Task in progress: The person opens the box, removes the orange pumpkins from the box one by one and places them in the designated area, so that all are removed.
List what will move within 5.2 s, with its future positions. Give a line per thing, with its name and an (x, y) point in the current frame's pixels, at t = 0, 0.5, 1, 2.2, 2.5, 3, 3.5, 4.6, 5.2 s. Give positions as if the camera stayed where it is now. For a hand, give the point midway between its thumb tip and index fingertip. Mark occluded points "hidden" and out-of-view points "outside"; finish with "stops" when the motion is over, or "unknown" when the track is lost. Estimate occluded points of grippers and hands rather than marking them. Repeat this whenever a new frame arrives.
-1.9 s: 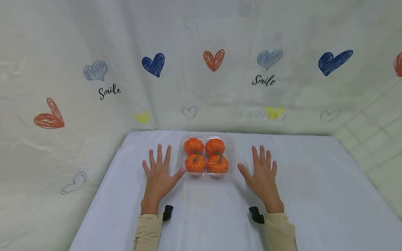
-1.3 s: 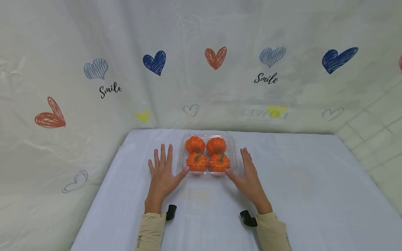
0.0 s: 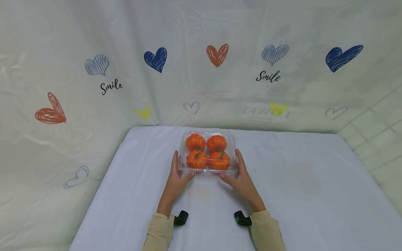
right hand: (234, 162) (234, 161) (233, 160) (239, 159) (240, 158) (243, 152) (248, 135) (247, 126) (246, 130)

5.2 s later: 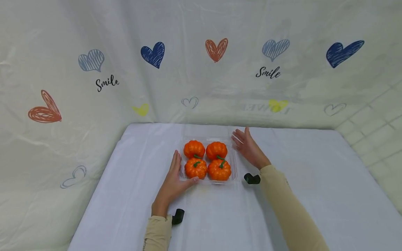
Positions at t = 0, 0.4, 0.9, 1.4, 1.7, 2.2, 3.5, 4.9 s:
small orange pumpkin: (217, 151) (217, 151) (217, 151) (216, 152) (216, 152) (217, 146) (247, 145) (249, 151)
right hand: (246, 128) (238, 125) (221, 139) (219, 148) (219, 148) (221, 141) (257, 137) (261, 145)

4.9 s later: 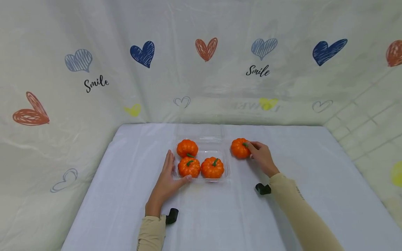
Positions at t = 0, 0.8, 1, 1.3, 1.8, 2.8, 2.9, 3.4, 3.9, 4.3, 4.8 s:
small orange pumpkin: (212, 168) (212, 168) (212, 168) (212, 168) (212, 168) (212, 168) (212, 168) (211, 167) (211, 167) (213, 163) (220, 158)
right hand: (253, 143) (261, 134) (261, 132) (252, 136) (232, 145) (217, 165) (217, 165) (214, 167) (214, 166) (216, 163) (222, 157)

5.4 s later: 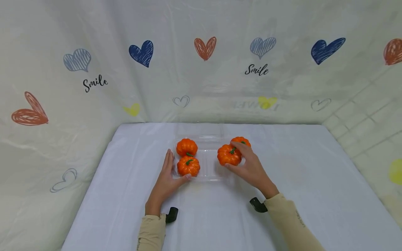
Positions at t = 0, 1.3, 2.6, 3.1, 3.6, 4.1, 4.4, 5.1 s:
small orange pumpkin: (229, 155) (245, 165) stops
right hand: (233, 155) (250, 165) (248, 164) (252, 150) (242, 141) (224, 135) (216, 133) (199, 134)

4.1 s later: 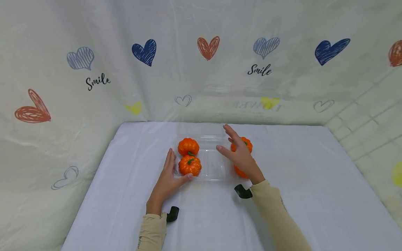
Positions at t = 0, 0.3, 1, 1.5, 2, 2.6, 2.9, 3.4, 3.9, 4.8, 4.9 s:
small orange pumpkin: (188, 147) (188, 147) (188, 147) (188, 147) (187, 147) (188, 146) (188, 144) (191, 143) (196, 141) (214, 136) (218, 136)
right hand: (226, 135) (218, 133) (201, 133) (190, 139) (187, 146) (190, 145) (191, 142) (195, 139) (202, 136) (221, 132) (224, 131)

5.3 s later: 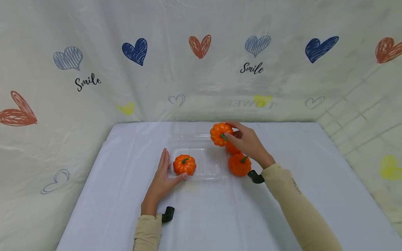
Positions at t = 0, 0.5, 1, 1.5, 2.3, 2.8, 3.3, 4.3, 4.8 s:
small orange pumpkin: (222, 135) (233, 133) (246, 133) (256, 137) (261, 145) stops
right hand: (230, 130) (242, 128) (257, 128) (270, 132) (274, 141) (272, 144) (272, 144) (279, 143) (269, 143)

